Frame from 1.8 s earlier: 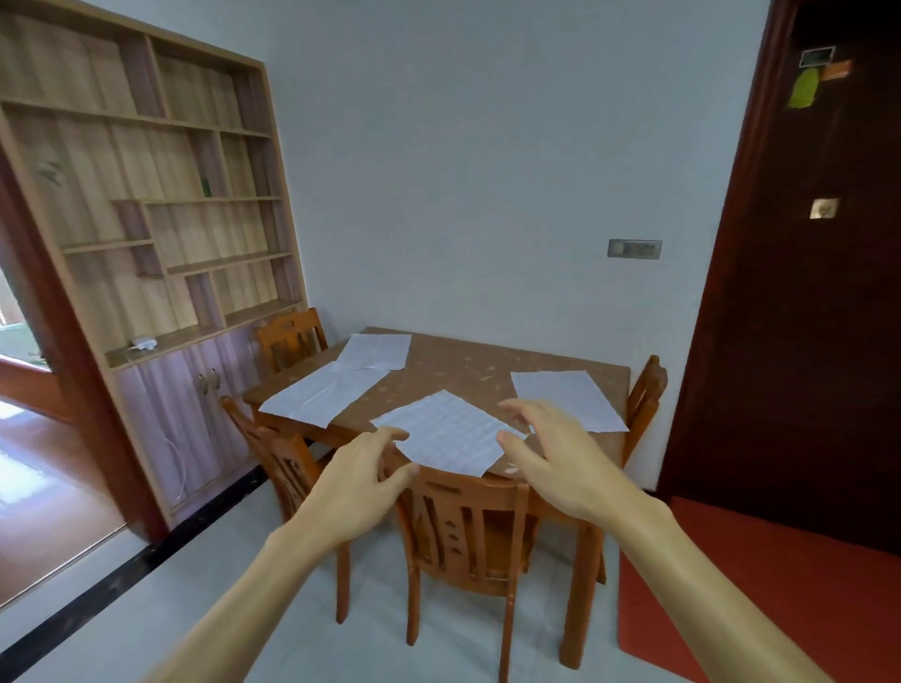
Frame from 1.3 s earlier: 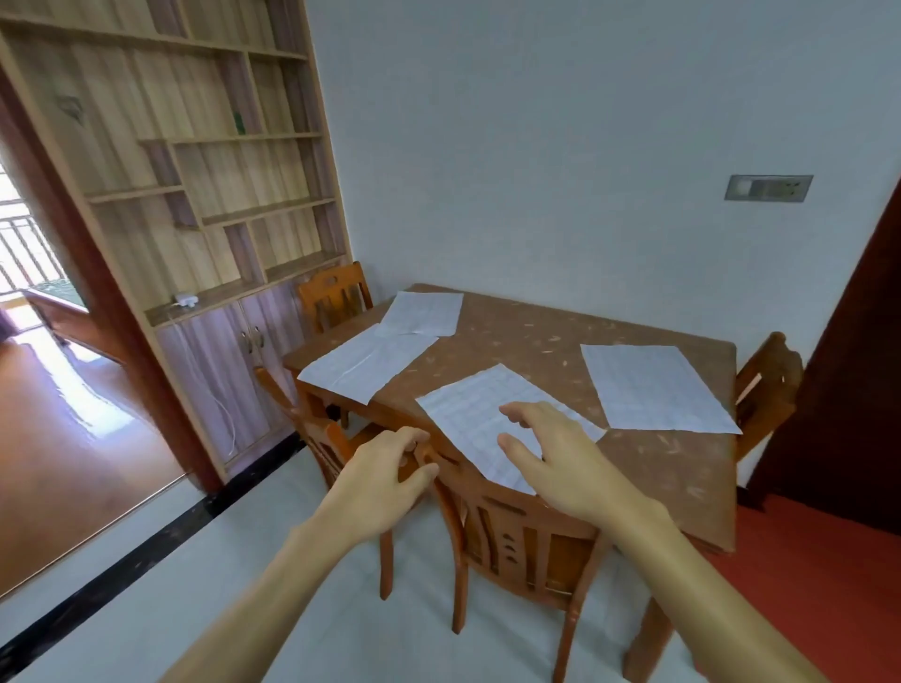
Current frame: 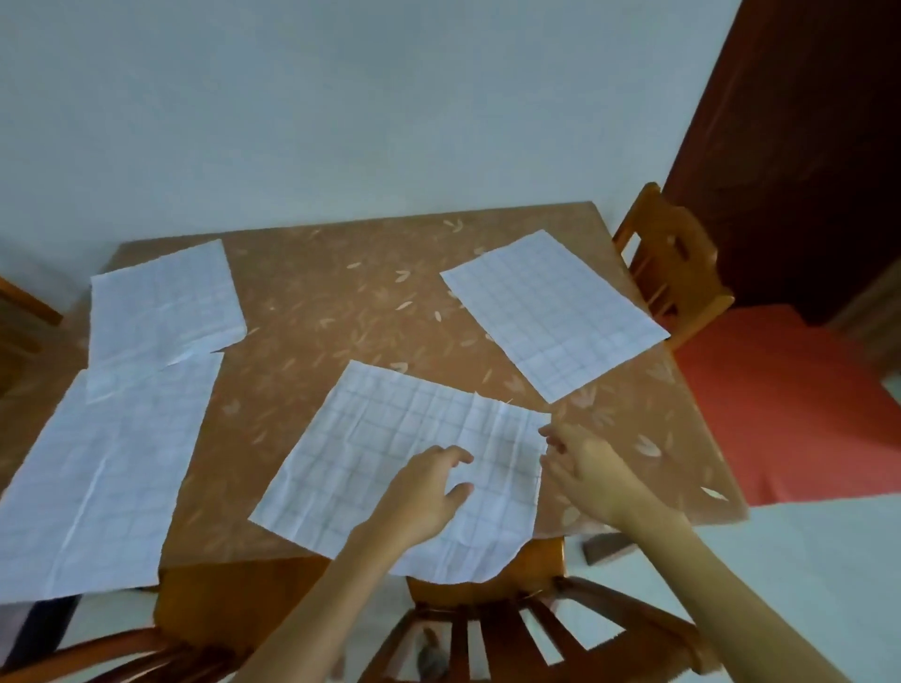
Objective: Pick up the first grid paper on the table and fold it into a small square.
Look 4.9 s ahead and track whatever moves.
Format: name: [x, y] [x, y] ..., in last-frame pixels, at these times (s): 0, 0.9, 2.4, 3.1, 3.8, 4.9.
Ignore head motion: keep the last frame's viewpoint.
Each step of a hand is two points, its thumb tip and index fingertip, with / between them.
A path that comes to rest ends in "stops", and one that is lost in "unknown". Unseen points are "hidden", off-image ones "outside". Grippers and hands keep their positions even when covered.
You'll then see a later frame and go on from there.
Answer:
white grid paper: [408, 465] [408, 465] [325, 297] [289, 310] [285, 336] [251, 327]
left hand: [471, 479]/[471, 451] [495, 466]/[504, 437] [287, 226]/[258, 176] [199, 139]/[226, 177] [176, 212]/[182, 175] [60, 168]/[56, 154]
right hand: [546, 455]/[539, 429] [535, 466]/[535, 465] [296, 194]/[318, 182] [212, 173]/[231, 173] [266, 189]/[202, 156] [306, 169]/[249, 162]

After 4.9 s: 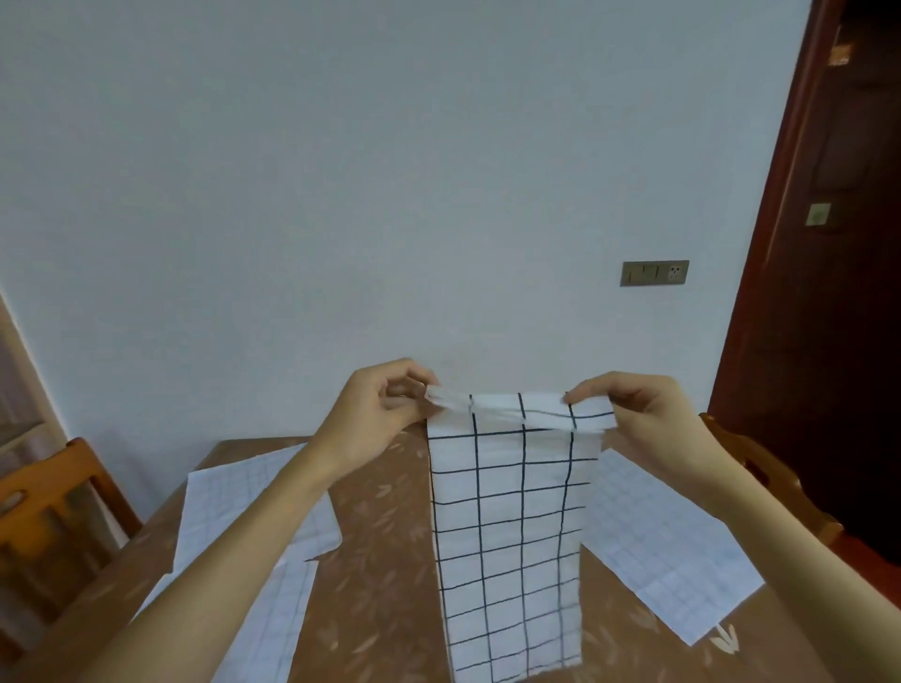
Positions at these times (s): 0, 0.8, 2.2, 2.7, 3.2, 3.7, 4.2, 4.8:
white grid paper: [510, 528] [509, 509] [534, 509] [509, 516] [502, 512] [494, 516] [513, 498] [527, 519]
left hand: [433, 402]/[437, 394] [448, 392]/[440, 357] [461, 412]/[468, 412] [464, 403]/[463, 410] [427, 402]/[445, 388] [434, 407]/[429, 381] [442, 433]/[436, 417] [438, 419]/[439, 398]
right hand: [593, 411]/[570, 407] [573, 418]/[564, 396] [619, 409]/[587, 412] [578, 421]/[563, 412] [592, 405]/[578, 404] [596, 374]/[571, 356] [564, 417]/[551, 406] [580, 406]/[556, 409]

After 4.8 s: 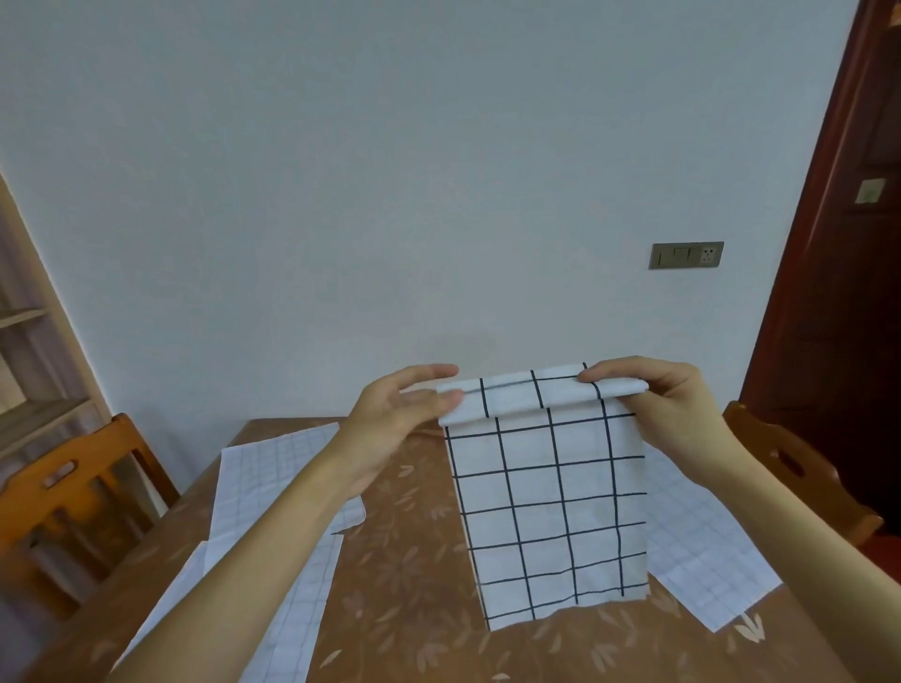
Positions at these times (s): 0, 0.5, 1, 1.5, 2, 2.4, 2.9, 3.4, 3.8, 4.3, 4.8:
white grid paper: [549, 493] [512, 466] [535, 532] [553, 601] [528, 623] [545, 680] [530, 634] [535, 650] [534, 629] [526, 601] [538, 618]
left hand: [462, 393]/[462, 373] [449, 390]/[449, 377] [468, 462]/[472, 430] [482, 533]/[483, 505] [478, 564]/[482, 549] [457, 551]/[499, 574] [474, 591]/[480, 573] [470, 602]/[475, 579] [481, 626]/[470, 567] [461, 580]/[474, 586] [520, 668]/[521, 632]
right hand: [605, 384]/[581, 384] [581, 411]/[560, 402] [590, 452]/[586, 469] [620, 519]/[592, 507] [578, 600]/[571, 581] [598, 599]/[579, 586] [590, 581]/[568, 593] [596, 593]/[572, 588] [580, 598]/[569, 574] [581, 576]/[566, 578] [584, 540]/[543, 562]

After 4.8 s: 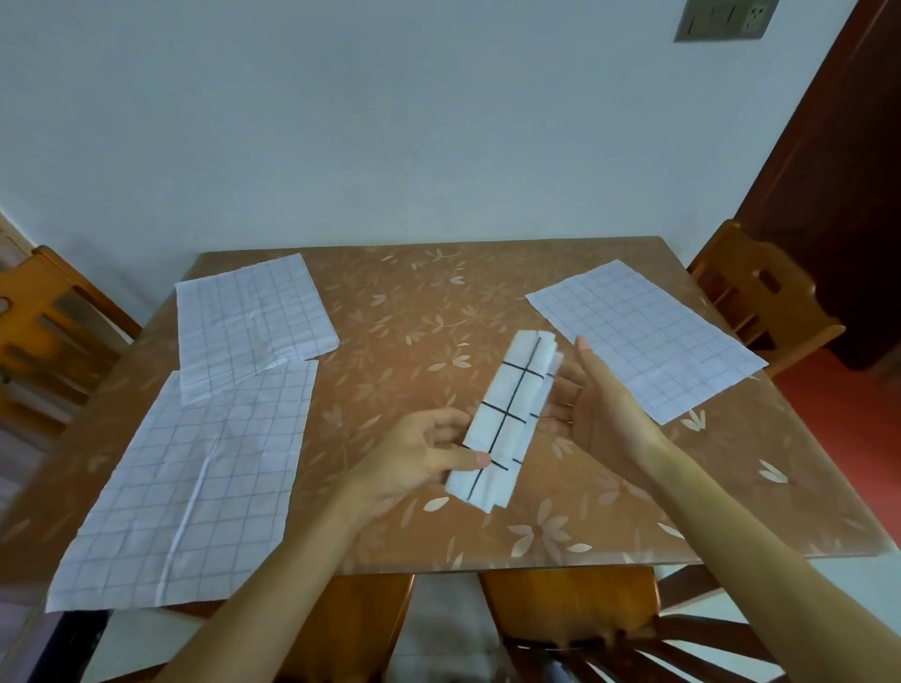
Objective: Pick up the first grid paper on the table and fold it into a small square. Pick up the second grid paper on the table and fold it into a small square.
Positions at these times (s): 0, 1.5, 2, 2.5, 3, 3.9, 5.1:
white grid paper: [507, 418] [520, 492] [518, 510] stops
left hand: [487, 460]/[489, 431] [516, 499]/[514, 482] [506, 523]/[502, 509] [514, 542]/[514, 497] [502, 557]/[503, 520] [624, 523]/[630, 512] outside
right hand: [562, 345]/[515, 370] [541, 482]/[541, 471] [547, 492]/[551, 486] [505, 544]/[516, 506] [524, 520]/[534, 485] [705, 546]/[686, 523] outside

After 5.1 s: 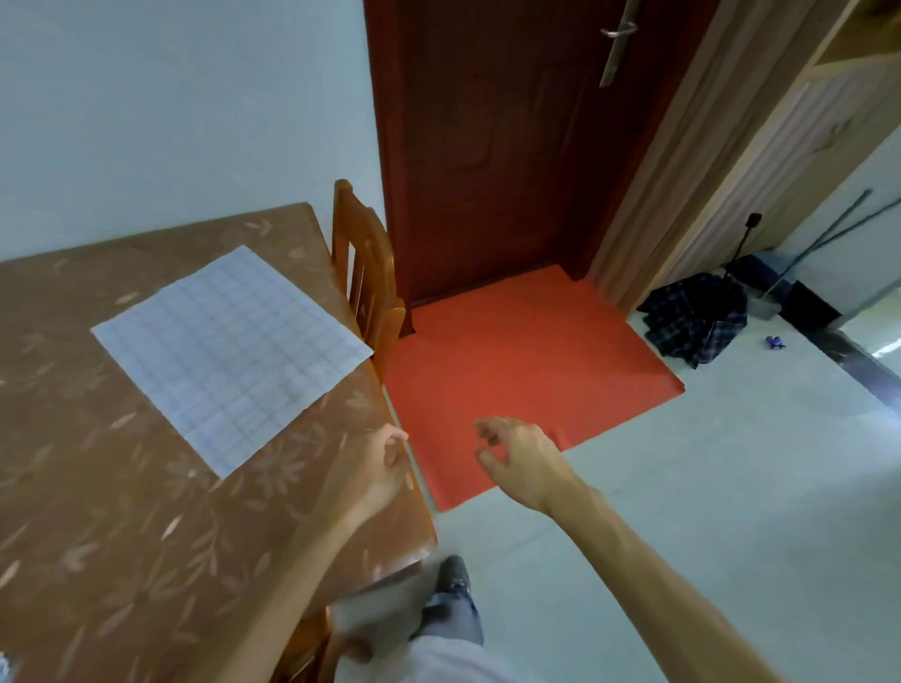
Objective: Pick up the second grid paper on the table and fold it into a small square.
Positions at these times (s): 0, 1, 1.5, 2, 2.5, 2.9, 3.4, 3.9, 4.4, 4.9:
white grid paper: [232, 353] [232, 353] [232, 353] [232, 353] [232, 353] [232, 353] [232, 353] [243, 344] [225, 280] [162, 127]
left hand: [410, 452]/[409, 442] [426, 303]/[422, 310] [371, 306]/[362, 323] [254, 346]/[253, 358] [221, 389]/[203, 406] [218, 392]/[176, 424] [160, 339]/[134, 338] [213, 288]/[180, 277] [174, 223]/[160, 225] [91, 110]/[67, 121]
right hand: [482, 447]/[476, 424] [451, 255]/[439, 266] [381, 267]/[368, 278] [254, 296]/[250, 308] [214, 346]/[205, 359] [201, 337]/[180, 345] [194, 289]/[178, 290] [232, 266]/[220, 247] [202, 225]/[190, 200] [126, 79]/[117, 47]

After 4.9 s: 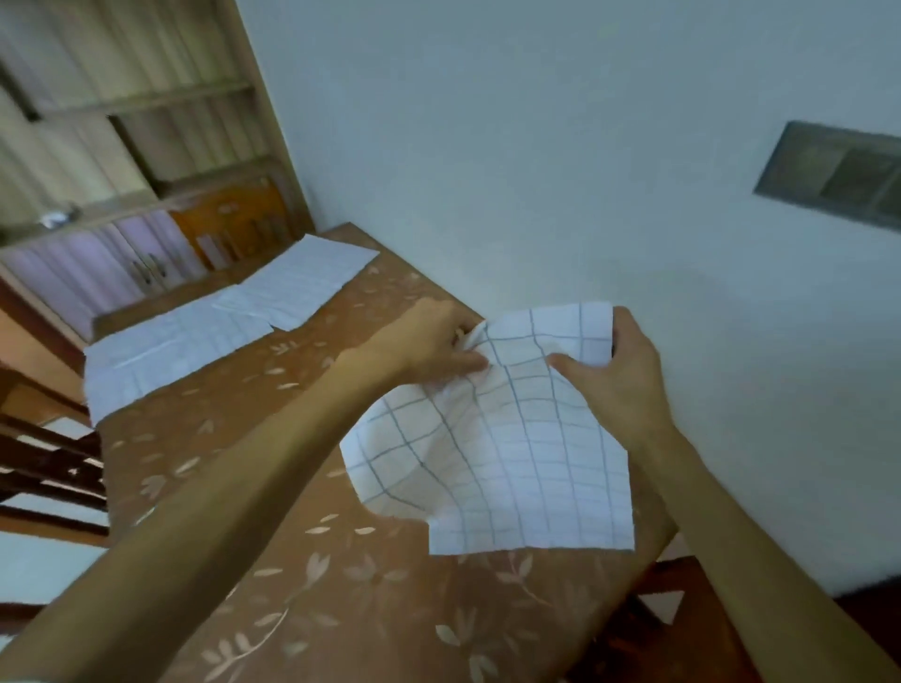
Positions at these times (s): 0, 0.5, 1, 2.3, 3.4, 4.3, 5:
white grid paper: [500, 434] [439, 480] [415, 501] [354, 541] [397, 490] [387, 525] [389, 507]
left hand: [489, 360]/[469, 352] [430, 314]/[392, 315] [403, 268]/[425, 272] [322, 325]/[329, 271] [334, 324]/[354, 293] [340, 334]/[337, 302] [351, 331]/[372, 307]
right hand: [547, 354]/[576, 323] [523, 343]/[534, 303] [375, 418]/[436, 325] [488, 242]/[472, 247] [515, 309]/[501, 286] [506, 352]/[503, 300] [510, 351]/[499, 326]

